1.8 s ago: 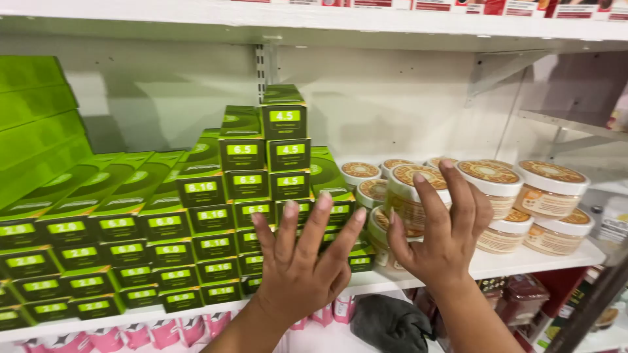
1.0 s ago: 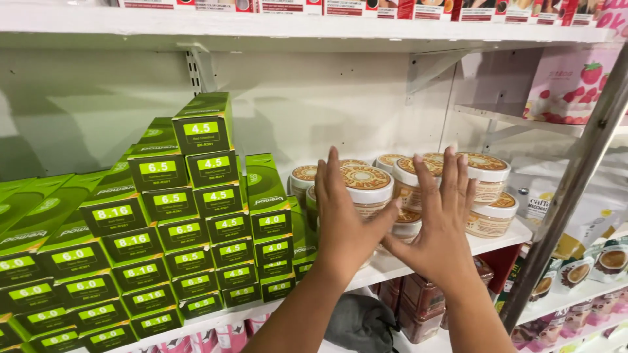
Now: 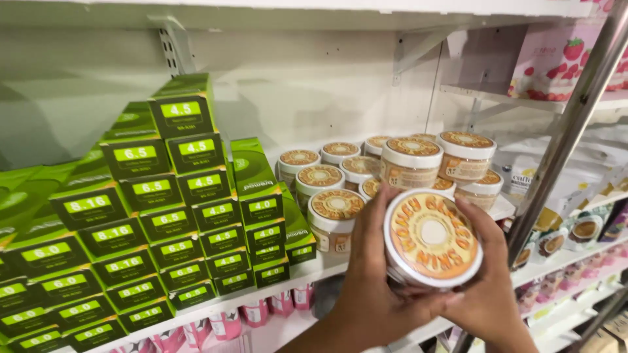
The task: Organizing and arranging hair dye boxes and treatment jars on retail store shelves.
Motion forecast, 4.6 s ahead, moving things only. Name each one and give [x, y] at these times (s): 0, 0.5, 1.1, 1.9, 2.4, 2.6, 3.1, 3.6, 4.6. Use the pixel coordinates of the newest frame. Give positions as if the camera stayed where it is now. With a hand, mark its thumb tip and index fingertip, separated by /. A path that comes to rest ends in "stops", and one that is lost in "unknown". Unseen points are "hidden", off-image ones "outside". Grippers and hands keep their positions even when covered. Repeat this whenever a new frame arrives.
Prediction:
round jar with orange and white lid: [432, 240] [383, 352] outside [278, 341] stops
round jar with orange and white lid: [410, 164] [410, 164] [410, 164] [410, 164] [405, 159] [404, 159] [405, 154] [424, 260] [328, 336]
left hand: [448, 297]/[378, 193] outside/[362, 312] outside/[265, 332] [399, 278]/[398, 235] [422, 185]/[377, 143] [419, 184]/[376, 148] [426, 169]/[385, 140] [430, 307]/[384, 236] outside/[296, 326]
right hand: [419, 293]/[468, 205] outside/[389, 320] outside/[284, 334] [407, 230]/[460, 203] [410, 182]/[438, 138] [415, 177]/[428, 141] [414, 177]/[433, 138] [428, 305]/[462, 249] outside/[344, 333]

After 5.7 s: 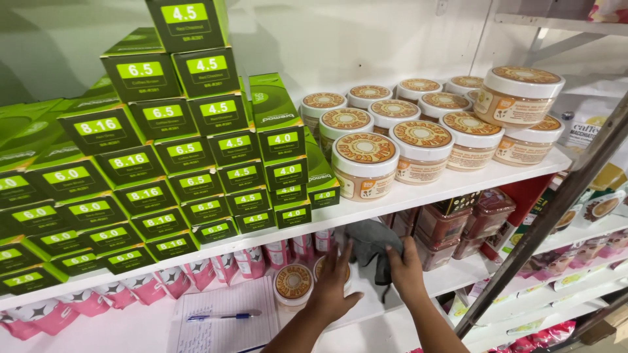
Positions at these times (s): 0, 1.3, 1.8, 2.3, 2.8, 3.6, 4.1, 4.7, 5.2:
round jar with orange and white lid: [365, 166] [365, 166] [365, 166] [365, 166] [365, 166] [365, 166] [364, 164] [374, 170] [374, 174]
round jar with orange and white lid: [421, 150] [421, 150] [421, 150] [421, 150] [421, 150] [421, 150] [418, 151] [427, 163] [442, 167]
dark gray cloth: [373, 245] [157, 325] [169, 317] [168, 317] [204, 310] stops
left hand: [363, 299]/[349, 245] [160, 349]/[152, 317] [188, 326]/[162, 305] [211, 330]/[204, 302] [267, 307]/[263, 285] [405, 197]/[390, 137] [394, 191]/[384, 148] [399, 204]/[390, 163] [402, 215]/[380, 164]
right hand: [389, 247]/[393, 246] [236, 345]/[232, 323] outside/[241, 319] [238, 341]/[239, 316] [280, 336]/[275, 297] [403, 183]/[446, 126] [404, 177]/[440, 139] [410, 196]/[453, 152] [423, 203]/[473, 169]

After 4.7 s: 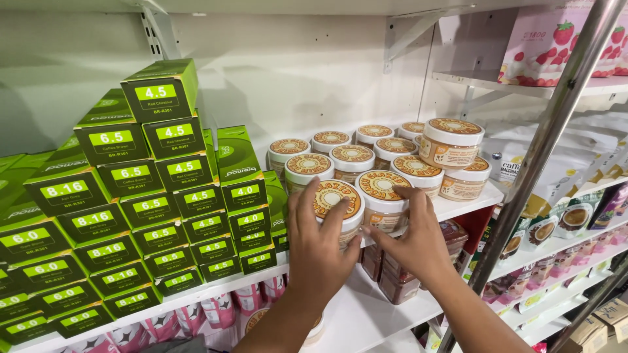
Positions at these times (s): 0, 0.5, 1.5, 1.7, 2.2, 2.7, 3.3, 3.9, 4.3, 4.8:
round jar with orange and white lid: [337, 208] [337, 213] [347, 300] [341, 296] [343, 290] [343, 275] [319, 282] [316, 279] [320, 282] [309, 277]
round jar with orange and white lid: [384, 199] [396, 203] [383, 296] [375, 293] [371, 298] [369, 300] [349, 275] [338, 261] [345, 265] [345, 265]
left hand: [357, 237]/[346, 202] [361, 248]/[337, 203] [355, 335]/[351, 297] [350, 327]/[347, 294] [354, 316]/[346, 285] [348, 299]/[345, 270] [333, 306]/[332, 292] [340, 307]/[336, 294] [328, 299]/[325, 295] [321, 322]/[309, 296]
right hand: [368, 230]/[401, 190] [379, 235]/[418, 204] [374, 318]/[398, 295] [365, 312]/[389, 290] [360, 316]/[381, 300] [362, 318]/[381, 297] [358, 293]/[355, 273] [343, 292]/[339, 268] [328, 297]/[330, 294] [319, 288]/[323, 275]

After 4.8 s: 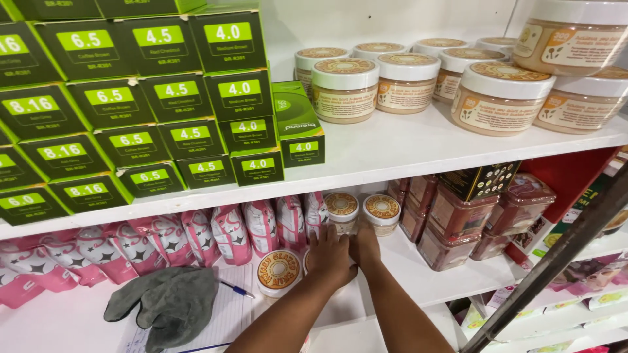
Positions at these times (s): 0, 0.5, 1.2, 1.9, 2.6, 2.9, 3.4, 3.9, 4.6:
round jar with orange and white lid: [341, 209] [361, 204] stops
round jar with orange and white lid: [500, 98] [500, 98] [500, 98] [503, 107] [490, 98] [504, 157] [457, 255] [389, 241] [363, 241]
round jar with orange and white lid: [574, 35] [574, 35] [574, 35] [567, 45] [570, 39] [593, 111] [563, 249] [433, 274] [404, 237]
left hand: [351, 268]/[339, 237] [376, 282]/[363, 235] [591, 143]/[583, 32] [557, 102]/[520, 16] [558, 95]/[525, 27] [583, 179]/[548, 84] [483, 303]/[467, 237] [405, 263]/[391, 228] [362, 249]/[358, 238]
right hand: [352, 233]/[358, 220] [393, 236]/[388, 232] [603, 33]/outside [567, 21]/outside [581, 25]/outside outside [574, 287]/outside [428, 297]/[456, 265] [394, 259]/[418, 248]

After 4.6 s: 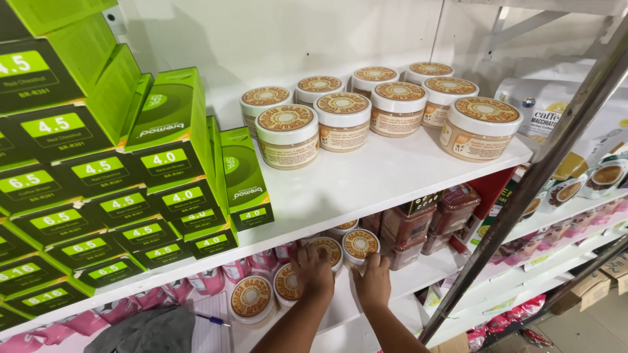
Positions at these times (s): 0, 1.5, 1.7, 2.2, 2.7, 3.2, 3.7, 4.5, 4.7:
round jar with orange and white lid: [325, 254] [341, 279] stops
round jar with orange and white lid: [360, 246] [373, 263] stops
round jar with orange and white lid: [342, 121] [376, 115] [371, 116] [388, 131] [429, 252] [349, 276] [329, 243] [332, 241] [332, 265]
round jar with orange and white lid: [480, 128] [517, 125] [493, 132] [461, 149] [509, 249] [398, 265] [366, 232] [368, 233] [378, 258]
left hand: [323, 264]/[320, 254] [411, 166]/[389, 92] [387, 158]/[361, 101] [410, 169]/[376, 97] [433, 285]/[432, 215] [355, 305]/[353, 268] [347, 262]/[322, 234] [346, 272]/[324, 241] [377, 306]/[376, 284]
right hand: [351, 270]/[370, 258] [476, 148]/[518, 110] [460, 154]/[499, 114] [434, 172]/[472, 126] [463, 281]/[511, 231] [382, 289]/[394, 256] [350, 252]/[360, 225] [354, 264]/[370, 217] [369, 270]/[374, 250]

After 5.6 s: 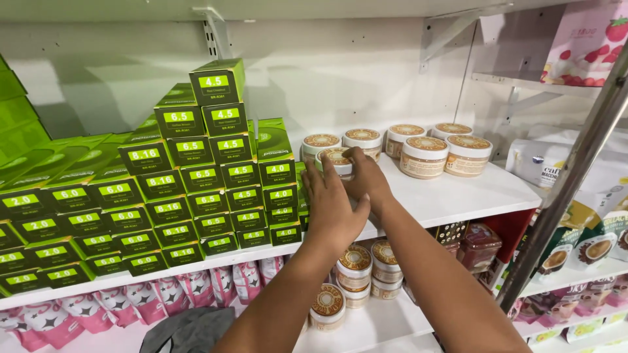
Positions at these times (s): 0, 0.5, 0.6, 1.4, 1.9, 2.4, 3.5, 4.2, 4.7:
round jar with orange and white lid: [337, 165] [386, 192] [409, 206] [417, 292] [383, 303] [376, 302] [389, 298] stops
left hand: [366, 197]/[321, 155] [396, 216]/[367, 171] [416, 231]/[384, 182] [422, 317]/[407, 283] [382, 326]/[374, 292] [374, 324]/[375, 298] [409, 222]/[406, 190] [440, 214]/[410, 156] [445, 205]/[410, 147]
right hand: [333, 178]/[347, 154] [384, 211]/[395, 175] [417, 229]/[423, 189] [419, 322]/[435, 290] [381, 328]/[394, 301] [375, 325]/[390, 301] [433, 189]/[432, 169] [448, 162]/[478, 126] [468, 171]/[484, 142]

